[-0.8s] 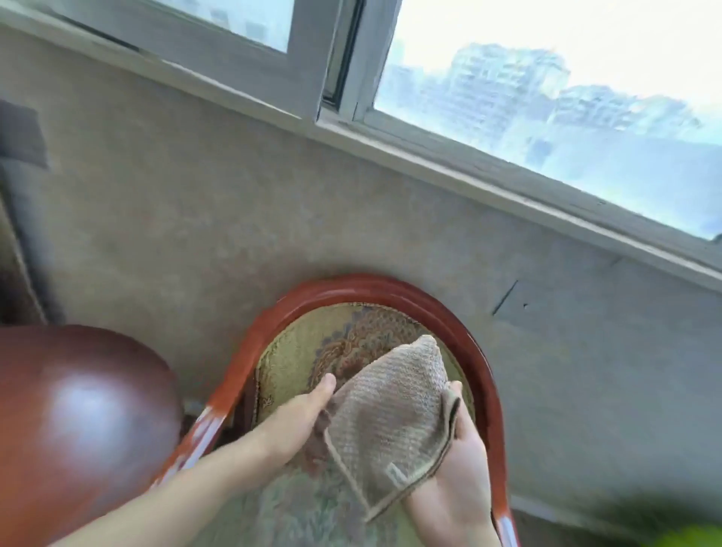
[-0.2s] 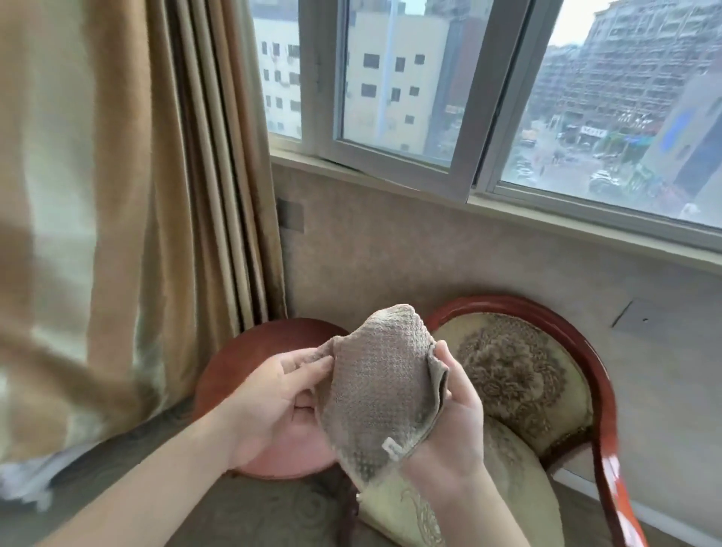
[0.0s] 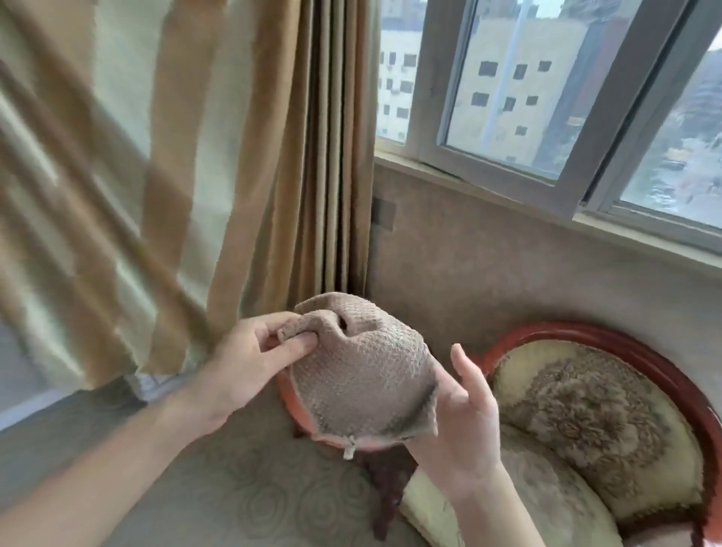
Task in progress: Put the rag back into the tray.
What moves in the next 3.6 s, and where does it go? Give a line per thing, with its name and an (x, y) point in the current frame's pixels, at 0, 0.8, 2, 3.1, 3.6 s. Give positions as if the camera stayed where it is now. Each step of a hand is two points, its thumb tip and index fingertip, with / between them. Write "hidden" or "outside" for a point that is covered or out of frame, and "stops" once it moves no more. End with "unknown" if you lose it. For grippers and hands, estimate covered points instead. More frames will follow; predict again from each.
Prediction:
brown woven rag: (363, 372) outside hidden outside outside
left hand: (317, 341)/(330, 335) outside unknown
right hand: (438, 342)/(381, 345) outside outside outside outside

